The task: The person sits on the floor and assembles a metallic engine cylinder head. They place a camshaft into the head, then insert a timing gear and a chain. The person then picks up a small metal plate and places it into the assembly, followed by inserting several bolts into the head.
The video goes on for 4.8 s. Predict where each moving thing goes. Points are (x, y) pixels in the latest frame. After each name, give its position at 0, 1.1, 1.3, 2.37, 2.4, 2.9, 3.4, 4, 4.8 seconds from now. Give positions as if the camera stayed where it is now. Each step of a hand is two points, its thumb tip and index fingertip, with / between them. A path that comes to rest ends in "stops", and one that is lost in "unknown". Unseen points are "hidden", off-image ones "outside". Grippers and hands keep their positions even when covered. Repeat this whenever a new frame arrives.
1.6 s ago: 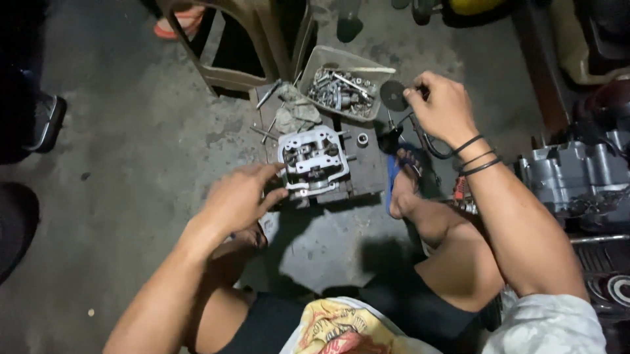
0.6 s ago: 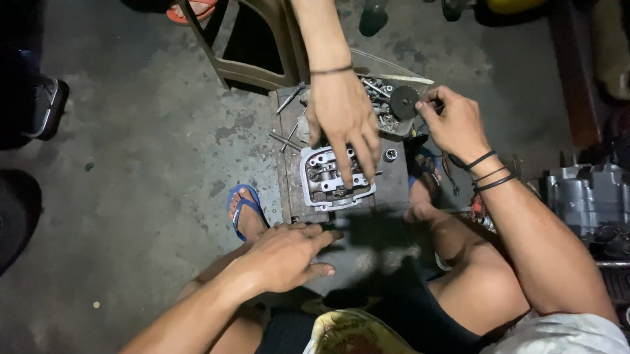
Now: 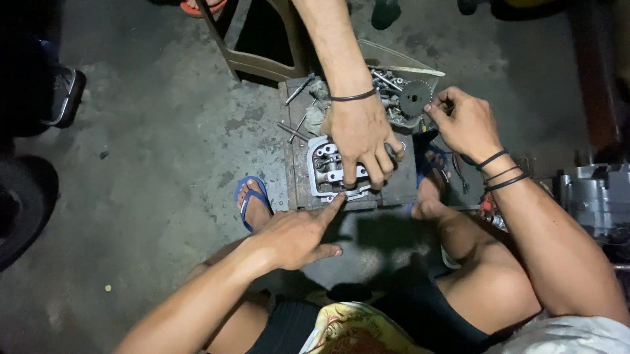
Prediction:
dark round timing gear: (415, 98) (413, 100) (413, 99) (405, 101) (403, 104) hidden hidden hidden hidden
left hand: (337, 252)/(340, 201) (342, 239)/(341, 185) (340, 241)/(340, 185) (353, 259)/(360, 209) (354, 260)/(361, 210) (360, 259)/(368, 216) (361, 255)/(371, 210) (359, 257)/(370, 213) (366, 254)/(375, 213)
right hand: (433, 109)/(436, 106) (431, 111)/(435, 108) (430, 112)/(434, 110) (421, 95)/(425, 92) (419, 97)/(423, 94) (407, 123)/(408, 119) (431, 110)/(428, 109) (429, 108)/(431, 102) (551, 106)/(480, 124)

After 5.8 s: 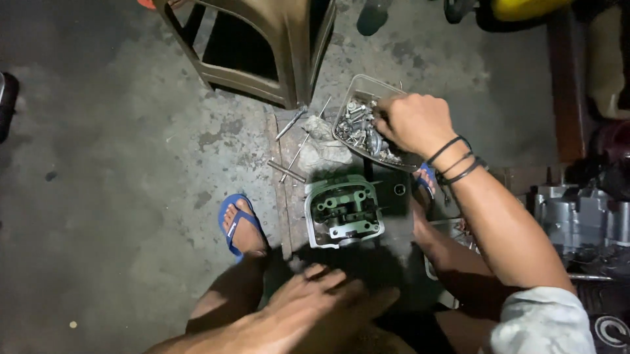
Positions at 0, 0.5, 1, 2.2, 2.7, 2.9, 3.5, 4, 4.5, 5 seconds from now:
long bolt with nuts and washers: hidden hidden hidden (440, 244) (388, 219) (388, 217) (388, 215) (380, 218) (382, 224) (376, 214)
left hand: (369, 319)/(386, 293) outside/(390, 303) (350, 347)/(385, 310) (379, 251)/(387, 234) (337, 227)/(339, 208) (331, 221)/(332, 204) (337, 218)/(337, 202) (336, 220)/(339, 222) (337, 223)/(340, 233) (335, 225)/(338, 225)
right hand: (378, 118)/(390, 120) (408, 106)/(410, 116) (360, 110)/(393, 117) (495, 253)/(472, 238) (431, 236)/(426, 201) (437, 235)/(434, 204) (440, 230)/(446, 208) (429, 226)/(430, 210) (430, 230)/(424, 218) (423, 222)/(423, 201)

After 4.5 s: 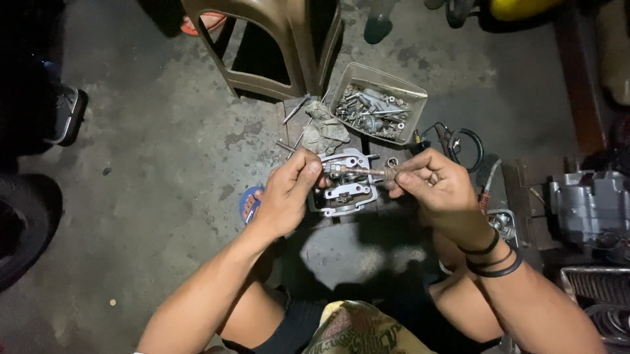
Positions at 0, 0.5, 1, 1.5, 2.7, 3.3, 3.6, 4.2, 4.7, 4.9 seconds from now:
plastic tub of bolts and nuts: (377, 104) (377, 104) (377, 104) (377, 104) (377, 107) (371, 111) (368, 113) stops
long bolt with nuts and washers: (360, 171) (357, 165) (355, 195) (413, 128) (380, 96) stops
left hand: (318, 162)/(324, 177) (317, 166)/(322, 170) (328, 198)/(334, 191) (343, 251)/(345, 220) (329, 259)/(335, 222) (333, 255)/(340, 219) (329, 259)/(336, 222) stops
right hand: (400, 172)/(398, 165) (399, 171)/(399, 155) (382, 205)/(372, 195) (436, 131)/(435, 131) (402, 133)/(405, 117) (398, 137)/(419, 102) (398, 137)/(416, 98) stops

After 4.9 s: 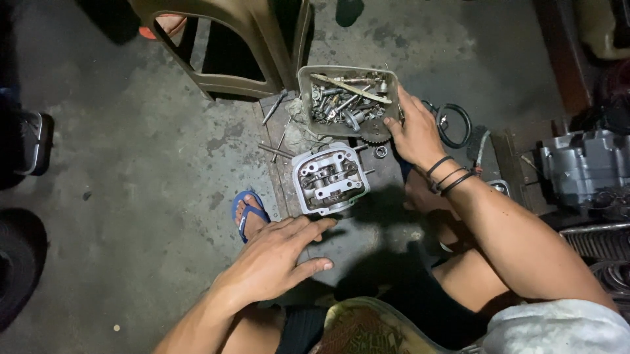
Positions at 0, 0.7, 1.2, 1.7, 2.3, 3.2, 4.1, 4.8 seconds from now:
left hand: (329, 264)/(333, 222) (329, 264)/(333, 222) (329, 263)/(334, 223) (330, 262)/(334, 223) (334, 264)/(337, 223) (479, 334)/(539, 345) outside (309, 116)/(305, 97)
right hand: (388, 120)/(396, 80) (389, 120)/(395, 83) (387, 118)/(396, 84) (388, 113)/(408, 81) (369, 101)/(365, 104) (345, 91)/(363, 94) (353, 78)/(365, 87) (362, 79)/(368, 83)

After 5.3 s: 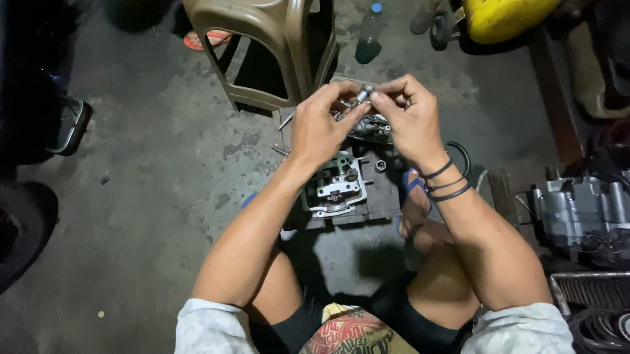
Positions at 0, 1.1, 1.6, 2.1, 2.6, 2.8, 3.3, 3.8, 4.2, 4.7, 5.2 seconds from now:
short thick silver bolt: (363, 95) (355, 111) (355, 122) (360, 179) (358, 184) (357, 183) (359, 184) (358, 184) (358, 183) (359, 183) (359, 174)
left hand: (366, 107)/(359, 90) (317, 119)/(319, 106) (302, 126)/(303, 114) (293, 127)/(295, 113) (290, 129)/(291, 114) (288, 130)/(289, 115) (284, 130)/(285, 116) stops
right hand: (378, 94)/(381, 87) (356, 118)/(355, 99) (360, 129)/(357, 113) (364, 185)/(361, 175) (359, 194)/(361, 178) (353, 192)/(365, 175) (358, 197)/(362, 179) (353, 197)/(362, 164) (354, 190)/(364, 178) (355, 192)/(363, 173) (368, 185)/(360, 172)

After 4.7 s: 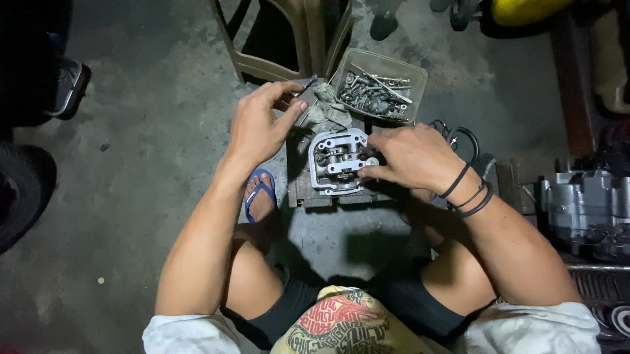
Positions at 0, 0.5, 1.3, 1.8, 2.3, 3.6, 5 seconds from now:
left hand: (299, 103)/(301, 87) (297, 105)/(297, 88) (307, 128)/(308, 117) (321, 155)/(316, 147) (350, 159)/(334, 147) (348, 156)/(332, 147) (351, 160)/(330, 145)
right hand: (368, 172)/(376, 153) (381, 165)/(373, 152) (408, 108)/(419, 91) (382, 139)/(387, 132) (370, 140)/(376, 131) (370, 143)/(376, 129) (366, 140)/(377, 129)

